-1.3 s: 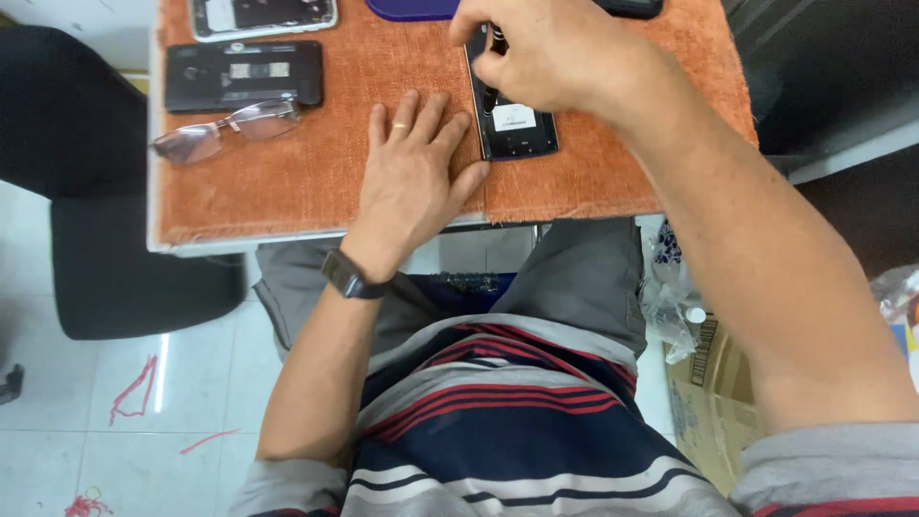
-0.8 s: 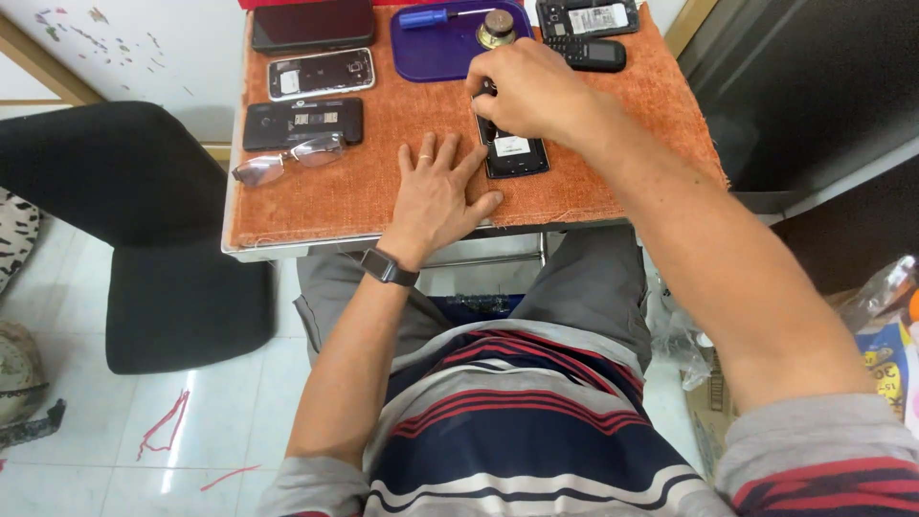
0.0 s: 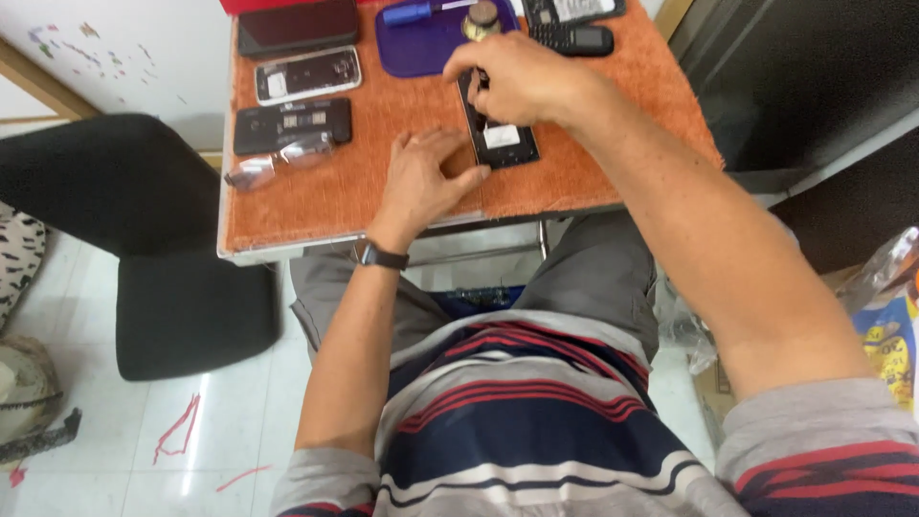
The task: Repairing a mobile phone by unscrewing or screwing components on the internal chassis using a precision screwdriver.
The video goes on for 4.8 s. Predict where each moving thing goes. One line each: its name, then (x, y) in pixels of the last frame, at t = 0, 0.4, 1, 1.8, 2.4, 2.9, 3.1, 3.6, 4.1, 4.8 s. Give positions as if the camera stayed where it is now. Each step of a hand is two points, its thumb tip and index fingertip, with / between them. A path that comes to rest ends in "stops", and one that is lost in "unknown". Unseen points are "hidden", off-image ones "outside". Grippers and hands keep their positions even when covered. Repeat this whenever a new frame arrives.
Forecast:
left hand: (484, 171)/(473, 140) (435, 128)/(447, 123) (427, 129)/(439, 120) (425, 130)/(441, 131) stops
right hand: (484, 90)/(445, 81) (469, 97)/(462, 91) (467, 100)/(448, 82) (471, 75)/(440, 73) (466, 88)/(456, 79) (495, 91)/(443, 71) (468, 89)/(461, 79) (486, 92)/(437, 75) (455, 96)/(449, 85) (475, 96)/(442, 74)

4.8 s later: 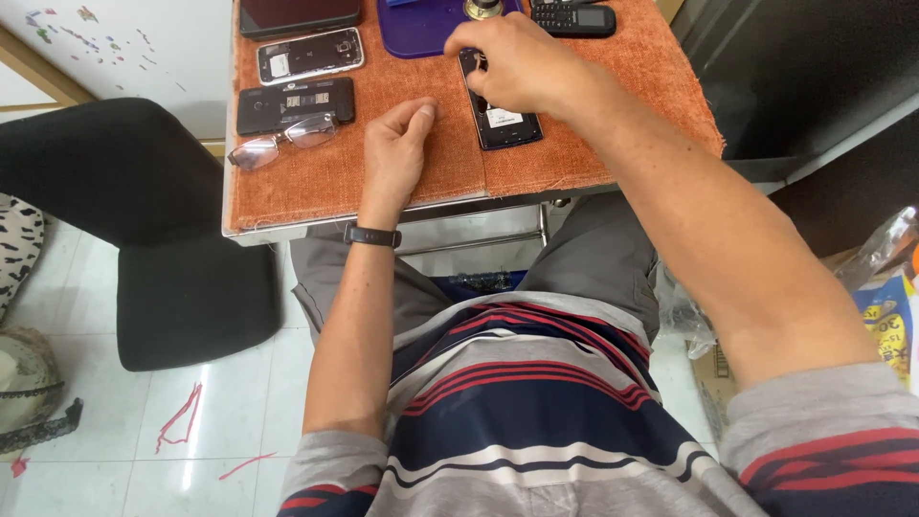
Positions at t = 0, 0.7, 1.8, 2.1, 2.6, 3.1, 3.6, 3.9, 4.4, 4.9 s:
small precision screwdriver: (480, 65) (490, 58) (478, 65) (479, 64) (480, 63) (475, 85) (490, 48) (500, 24) hidden hidden
left hand: (429, 108)/(446, 110) (432, 108)/(446, 102) (434, 115)/(449, 112) (433, 114)/(446, 105) (438, 116)/(447, 106) (463, 152)/(463, 148) (462, 124)/(462, 114) (465, 124)/(466, 108) (470, 134)/(467, 116) (468, 124)/(463, 107)
right hand: (480, 73)/(447, 52) (485, 73)/(464, 60) (489, 69)/(444, 58) (482, 66)/(445, 54) (475, 60)/(441, 57) (476, 88)/(472, 87) (470, 72)/(432, 69) (486, 68)/(450, 61) (467, 70)/(451, 55) (483, 70)/(448, 65)

